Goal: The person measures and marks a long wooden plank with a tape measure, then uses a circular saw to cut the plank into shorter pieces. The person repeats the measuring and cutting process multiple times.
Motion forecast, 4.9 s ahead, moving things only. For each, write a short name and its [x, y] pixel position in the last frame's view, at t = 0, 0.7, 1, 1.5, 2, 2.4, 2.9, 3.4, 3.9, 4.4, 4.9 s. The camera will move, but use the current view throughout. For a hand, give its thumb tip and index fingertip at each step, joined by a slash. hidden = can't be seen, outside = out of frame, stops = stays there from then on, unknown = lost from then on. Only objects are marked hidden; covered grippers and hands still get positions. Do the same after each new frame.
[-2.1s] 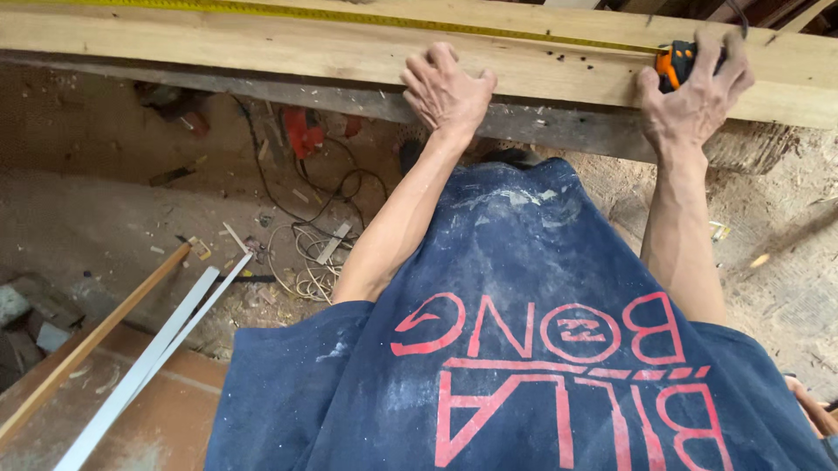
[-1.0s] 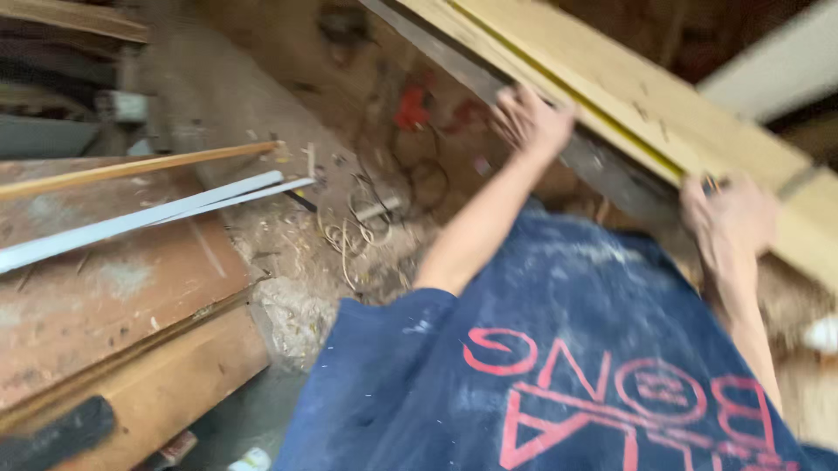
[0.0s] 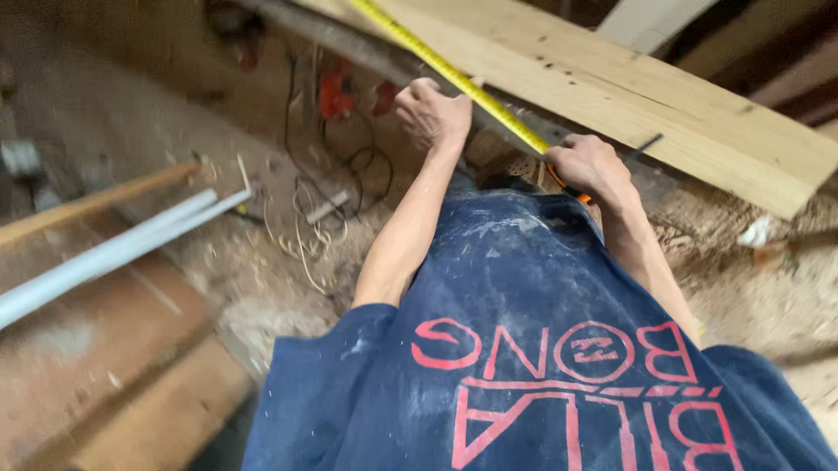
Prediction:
orange and black tape measure: [571, 177] [505, 196] [454, 191] [391, 171] [483, 186] [535, 178] [584, 168] [550, 180] [418, 199] [316, 201] [281, 171]
long pale wooden plank: [524, 63] [524, 63] [524, 63] [524, 63] [458, 19] [468, 23] [452, 48] stops
left hand: [477, 86]/[433, 90] [444, 79]/[435, 68] [422, 144]/[417, 133] [357, 132]/[385, 135] [387, 54]/outside [492, 96]/outside [577, 128]/[594, 86] [324, 30]/[344, 39] [362, 172]/[377, 171] [259, 183]/[276, 182] [201, 143]/[224, 147]
right hand: [550, 152]/[562, 148] [494, 169]/[507, 176] [441, 171]/[451, 180] [378, 163]/[391, 175] [485, 166]/[483, 172] [549, 160]/[538, 161] [588, 160]/[576, 166] [538, 177]/[558, 172] [390, 197]/[405, 195] [291, 197]/[310, 190] [259, 166]/[287, 161]

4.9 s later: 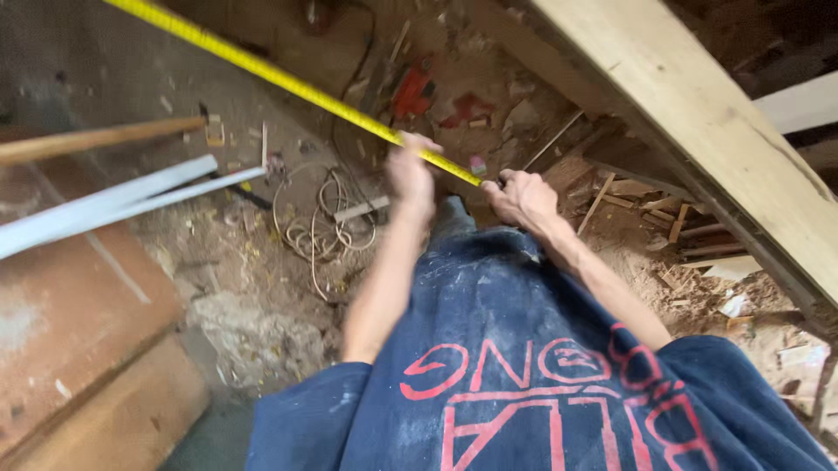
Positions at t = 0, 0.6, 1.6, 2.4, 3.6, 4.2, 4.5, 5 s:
orange and black tape measure: [504, 194] [730, 220] [751, 237] [775, 242] [811, 250] outside [821, 253] [802, 266]
long pale wooden plank: [707, 118] [707, 118] [707, 118] [707, 118] [714, 138] [790, 134] [787, 189] [831, 167]
left hand: [404, 136]/[424, 146] [647, 119]/[657, 131] [613, 86]/[612, 86] [685, 164]/[643, 154] [727, 197]/[741, 193] [779, 192]/[803, 183] [703, 203]/[750, 187] [691, 204]/[757, 170]
right hand: [489, 184]/[504, 183] [736, 211]/[732, 214] [751, 226]/[752, 227] [772, 218]/[759, 220] outside/[825, 216] outside outside/[823, 234] [817, 244]/[797, 250]

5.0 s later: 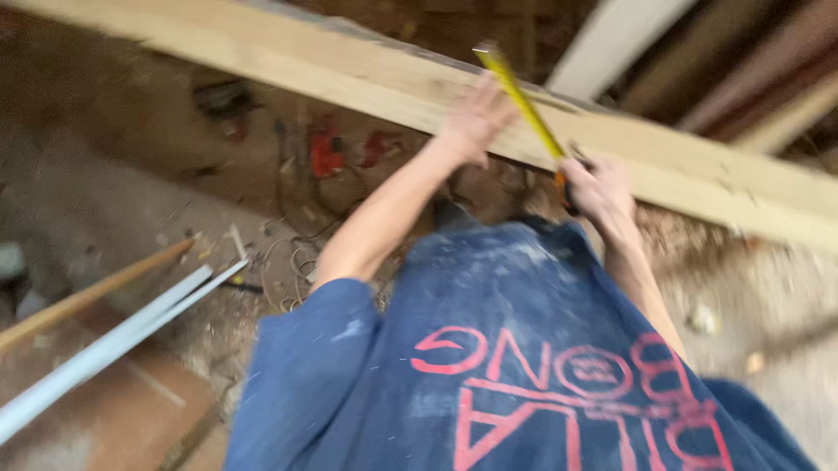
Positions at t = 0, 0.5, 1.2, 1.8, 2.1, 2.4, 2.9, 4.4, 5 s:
orange and black tape measure: [571, 183] [567, 178] [497, 160] [513, 153] [480, 144] [480, 136] [666, 165] [632, 217] [605, 246]
long pale wooden plank: [458, 105] outside stops
left hand: [479, 164]/[513, 110] [283, 86]/[300, 91] [369, 95]/[385, 104] [323, 77]/[336, 86] [380, 103]/[386, 104] [396, 110]/[394, 104] [506, 132]/[496, 123] [682, 162]/[640, 129] [642, 168]/[608, 145]
right hand: [562, 159]/[567, 169] [561, 165]/[570, 165] [477, 144]/[493, 151] [481, 145]/[500, 144] [448, 132]/[467, 137] [447, 120]/[468, 125] [659, 153]/[681, 164] [646, 219]/[656, 212] [587, 229]/[598, 227]

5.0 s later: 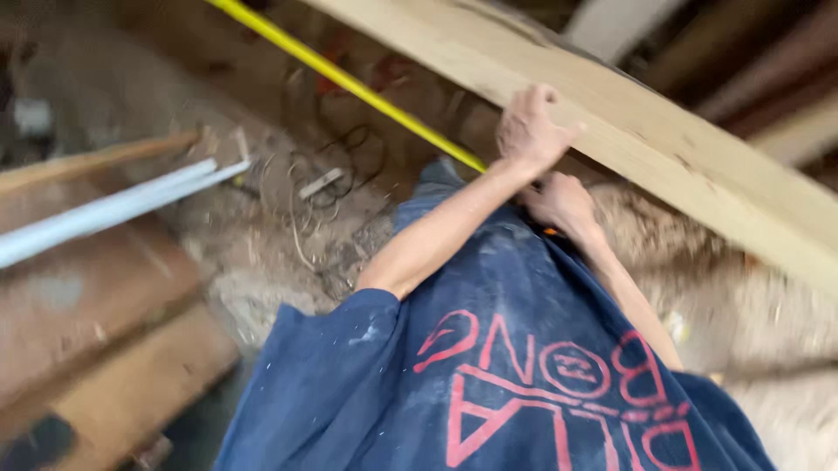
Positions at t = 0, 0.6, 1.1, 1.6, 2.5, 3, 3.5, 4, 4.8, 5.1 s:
orange and black tape measure: [540, 209] [429, 181] [232, 108] [194, 34] outside hidden hidden hidden hidden hidden
long pale wooden plank: [576, 105] [576, 105] [576, 105] [576, 105] [576, 105] [576, 105] [576, 105] [576, 105] [410, 34] [418, 51]
red and grey circular saw: [235, 2] [235, 2] [235, 2] [235, 2] outside [108, 42] [179, 178] [274, 252] [552, 233] [587, 248]
left hand: [577, 125]/[547, 93] [323, 164]/[314, 165] [213, 165]/[215, 169] [154, 93]/[159, 98] [153, 108]/[155, 110] [106, 73]/[111, 73] [144, 62]/[150, 54] [263, 88]/[267, 77] [414, 62]/outside [473, 111]/[516, 49]
right hand: [515, 184]/[534, 187] [413, 172]/[434, 171] [201, 82]/[205, 97] [173, 29]/[193, 31] [229, 22]/[233, 14] [104, 56]/[121, 40] [162, 170]/[188, 175] [265, 244]/[284, 247] [499, 247]/[514, 256] [540, 261]/[562, 263]

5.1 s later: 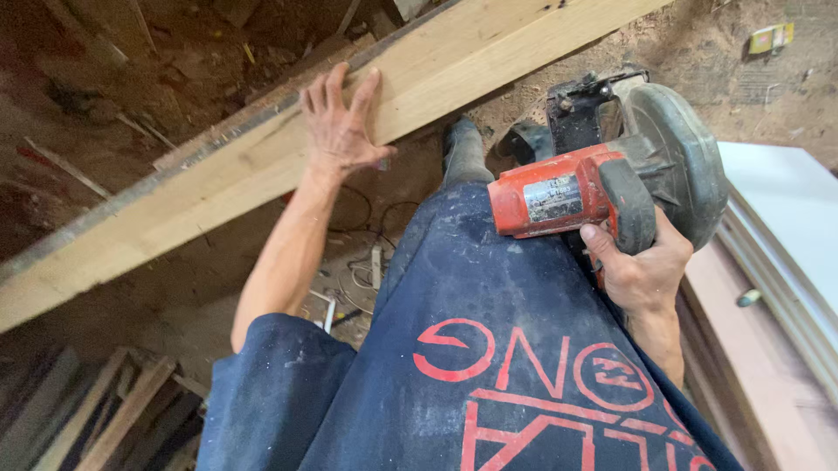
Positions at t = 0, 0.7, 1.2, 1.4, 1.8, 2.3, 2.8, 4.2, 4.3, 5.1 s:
long pale wooden plank: [327, 131] [405, 112] [468, 75] [464, 79] [452, 86] [465, 72] [514, 54] outside stops
red and grey circular saw: [615, 177] [724, 158] [698, 149] [702, 151] [721, 150] [659, 110] [677, 105] [697, 176] [686, 156] [587, 78]
left hand: [400, 150]/[370, 75] [544, 104]/[527, 10] [621, 54]/[630, 1] [583, 48]/outside [556, 52]/outside [555, 63]/outside [548, 58]/outside [567, 100]/[570, 75] [588, 139]/[589, 126] [553, 126]/[540, 121]
right hand: [587, 225]/[609, 202] [707, 207]/[733, 179] [689, 196]/[712, 162] [699, 196]/[722, 162] [710, 201]/[735, 164] [635, 174]/[659, 136] [645, 170]/[660, 137] [660, 199]/[676, 169] [649, 167]/[660, 141] [562, 83]/[561, 85]

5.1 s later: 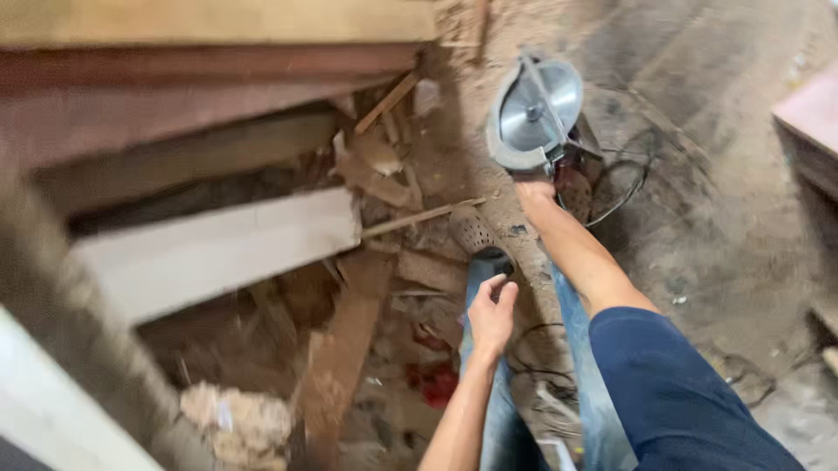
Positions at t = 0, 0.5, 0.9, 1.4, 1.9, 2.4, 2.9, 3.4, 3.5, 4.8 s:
left hand: [509, 282]/[500, 275] [483, 317]/[476, 312] [540, 407]/[532, 390] outside outside outside outside outside outside outside
right hand: [514, 166]/[517, 163] [532, 238]/[534, 231] [614, 308]/[604, 278] [533, 401]/[530, 383] outside outside outside outside outside outside

